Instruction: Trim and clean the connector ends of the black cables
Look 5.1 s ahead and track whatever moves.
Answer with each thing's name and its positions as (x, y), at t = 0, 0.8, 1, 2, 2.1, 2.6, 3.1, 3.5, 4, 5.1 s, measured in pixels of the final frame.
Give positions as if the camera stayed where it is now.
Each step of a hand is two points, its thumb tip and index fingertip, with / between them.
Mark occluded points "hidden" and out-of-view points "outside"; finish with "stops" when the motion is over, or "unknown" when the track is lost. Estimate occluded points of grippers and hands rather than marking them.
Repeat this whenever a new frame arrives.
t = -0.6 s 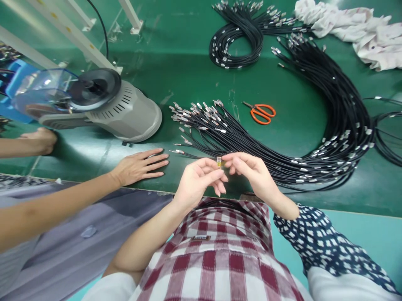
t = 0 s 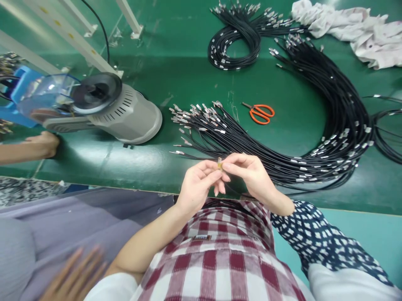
black cable with metal connector: (220, 161) (220, 164) (218, 166) (203, 181) (203, 187) (223, 189) stops
black cable with metal connector: (192, 156) (192, 156) (192, 156) (192, 156) (192, 158) (185, 165) (189, 156) (181, 166) (196, 168) (170, 169)
small piece of yellow tape: (220, 166) (221, 166) hidden hidden hidden (189, 182) hidden hidden hidden hidden
left hand: (225, 170)/(222, 171) (228, 172)/(221, 176) (227, 172)/(226, 176) (197, 170)/(200, 172) (195, 176)/(198, 177) (177, 168)/(176, 169) (188, 162)/(188, 152) (194, 169)/(196, 151) (202, 173)/(208, 159) (177, 164)/(185, 169)
right hand: (223, 166)/(223, 168) (221, 168)/(224, 171) (220, 169)/(220, 168) (215, 175)/(215, 180) (213, 166)/(211, 165) (203, 163)/(205, 166) (208, 159)/(204, 164) (187, 166)/(191, 169) (202, 166)/(200, 170) (105, 104)/(112, 115)

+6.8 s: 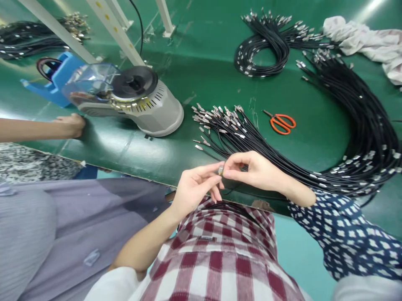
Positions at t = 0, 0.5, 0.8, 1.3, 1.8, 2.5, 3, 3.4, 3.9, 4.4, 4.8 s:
black cable with metal connector: (221, 170) (221, 171) (222, 172) (222, 173) (222, 171) (216, 165) (214, 168) (216, 167) (215, 171) (201, 194) hidden
black cable with metal connector: (210, 156) (210, 156) (210, 156) (210, 156) (210, 156) (210, 156) (210, 156) (210, 156) (210, 156) (211, 160) (211, 165)
small piece of yellow tape: (221, 172) (221, 174) (221, 174) (222, 175) (219, 172) (216, 167) (214, 169) (216, 169) (199, 182) (184, 193) hidden
left hand: (223, 177)/(226, 163) (222, 179)/(226, 165) (223, 180)/(226, 167) (222, 180)/(226, 167) (223, 176)/(225, 168) (214, 168)/(218, 162) (219, 174)/(213, 176) (220, 174)/(215, 173) (218, 176)/(215, 181) (191, 190)/(186, 191) (211, 164)/(208, 164)
right hand: (223, 174)/(225, 177) (223, 174)/(226, 179) (223, 175)/(226, 180) (224, 176)/(228, 180) (224, 175)/(228, 181) (218, 168)/(219, 171) (215, 167)/(217, 171) (215, 167)/(218, 171) (212, 171)/(214, 171) (222, 166)/(224, 165) (222, 180)/(225, 183)

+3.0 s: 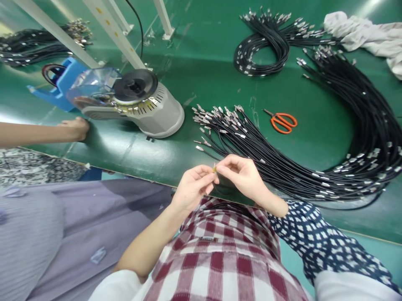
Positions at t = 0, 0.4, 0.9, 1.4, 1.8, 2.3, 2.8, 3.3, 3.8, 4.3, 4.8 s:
black cable with metal connector: (215, 168) (217, 168) (215, 171) (203, 195) hidden hidden hidden hidden hidden hidden hidden
black cable with metal connector: (210, 156) (210, 156) (210, 156) (212, 161) (212, 165) (213, 164) (208, 164) (207, 164) (221, 168) stops
small piece of yellow tape: (215, 170) (217, 169) (200, 182) (185, 193) hidden hidden hidden hidden hidden hidden hidden
small piece of yellow tape: hidden hidden hidden hidden hidden hidden (155, 100) (168, 124) (223, 170) (221, 173) (220, 173)
left hand: (219, 174)/(214, 176) (220, 174)/(216, 174) (219, 176)/(216, 181) (192, 190)/(188, 192) (211, 165)/(209, 164) (214, 173)/(214, 173) (209, 168)/(208, 169) (209, 169)/(209, 166) (222, 174)/(223, 162) (221, 178)/(224, 165) (219, 172)/(221, 166)
right hand: (216, 168)/(217, 171) (215, 167)/(218, 172) (213, 172)/(214, 171) (223, 166)/(224, 166) (223, 180)/(226, 183) (213, 167)/(213, 168) (153, 96)/(160, 105) (166, 124)/(174, 128) (223, 171)/(226, 175) (221, 171)/(224, 176) (220, 171)/(222, 176)

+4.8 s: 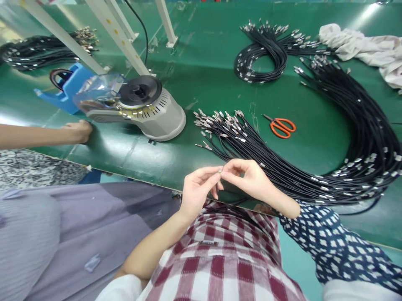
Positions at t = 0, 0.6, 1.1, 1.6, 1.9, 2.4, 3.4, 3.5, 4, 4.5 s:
black cable with metal connector: (220, 171) (222, 174) (219, 177) (217, 179) (195, 183) hidden hidden hidden hidden hidden
black cable with metal connector: hidden hidden hidden hidden (220, 155) (221, 163) (208, 169) (204, 169) (203, 170) (212, 172)
small piece of yellow tape: (221, 177) (221, 177) (219, 178) (217, 180) (196, 184) hidden hidden hidden hidden hidden
small piece of yellow tape: hidden hidden hidden hidden hidden hidden hidden hidden (150, 110) (219, 160)
left hand: (220, 175)/(222, 169) (224, 180)/(221, 183) (224, 183)/(218, 185) (221, 185)/(222, 190) (205, 185)/(195, 192) (216, 167)/(215, 160) (212, 170)/(212, 168) (209, 171)/(211, 165) (206, 172)/(209, 172) (215, 176)/(215, 164)
right hand: (221, 174)/(223, 179) (221, 178)/(223, 177) (219, 178)/(221, 179) (219, 177)/(218, 180) (230, 161)/(228, 161) (226, 165)/(229, 166) (223, 153)/(218, 155) (211, 147)/(209, 149) (145, 104)/(152, 110) (217, 161)/(221, 163)

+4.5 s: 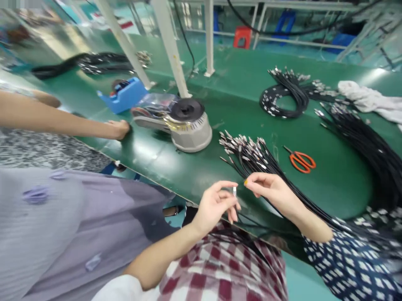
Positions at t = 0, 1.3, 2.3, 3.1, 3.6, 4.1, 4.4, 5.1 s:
black cable with metal connector: (235, 193) (246, 199) (240, 196) (242, 199) (216, 208) hidden hidden hidden
black cable with metal connector: hidden hidden hidden hidden (240, 172) (242, 174) (240, 192) (229, 189)
small piece of yellow tape: (246, 183) (245, 202) (240, 199) (242, 203) (216, 208) hidden hidden hidden
left hand: (240, 198)/(237, 186) (248, 206)/(248, 193) (247, 207)/(236, 205) (246, 210)/(240, 211) (227, 209)/(223, 211) (238, 214)/(235, 216) (242, 191)/(243, 189) (234, 193)/(234, 192)
right hand: (245, 184)/(245, 187) (247, 202)/(250, 210) (246, 200)/(243, 203) (244, 204)/(245, 206) (244, 183)/(244, 183) (248, 181)/(247, 182) (244, 213)/(246, 212) (193, 124)/(194, 131)

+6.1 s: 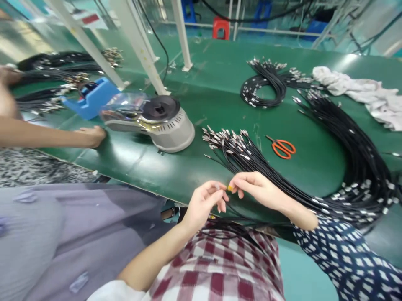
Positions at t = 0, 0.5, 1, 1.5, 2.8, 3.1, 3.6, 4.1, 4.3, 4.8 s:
black cable with metal connector: (224, 191) (225, 194) (224, 187) (231, 192) (230, 192) (228, 194) (228, 205) (211, 216) hidden hidden
black cable with metal connector: (217, 161) (217, 161) (217, 161) (217, 161) (217, 161) (217, 161) (217, 161) (212, 162) (213, 184) (210, 197)
small piece of yellow tape: (230, 188) (237, 195) (237, 189) (232, 195) (230, 194) (228, 195) (220, 206) (212, 217) hidden hidden
left hand: (225, 190)/(225, 189) (236, 193)/(230, 197) (231, 193)/(225, 182) (235, 199)/(232, 185) (235, 200)/(230, 203) (235, 200)/(226, 200) (233, 212)/(227, 212) (211, 212)/(212, 214) (207, 204)/(209, 198) (208, 185)/(208, 188)
right hand: (231, 180)/(230, 192) (243, 178)/(235, 187) (238, 190)/(237, 193) (232, 195)/(235, 198) (230, 195)/(231, 196) (229, 196)/(231, 197) (230, 209)/(228, 207) (216, 164)/(217, 166) (211, 188)/(216, 193) (182, 155)/(184, 152)

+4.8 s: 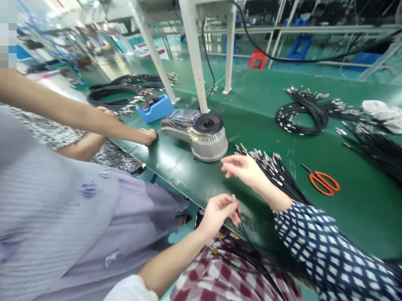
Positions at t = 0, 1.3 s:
black cable with metal connector: (239, 213) (259, 216)
left hand: (240, 201)/(237, 204) (268, 217)/(261, 220)
right hand: (221, 167)/(221, 164) (280, 205)/(264, 214)

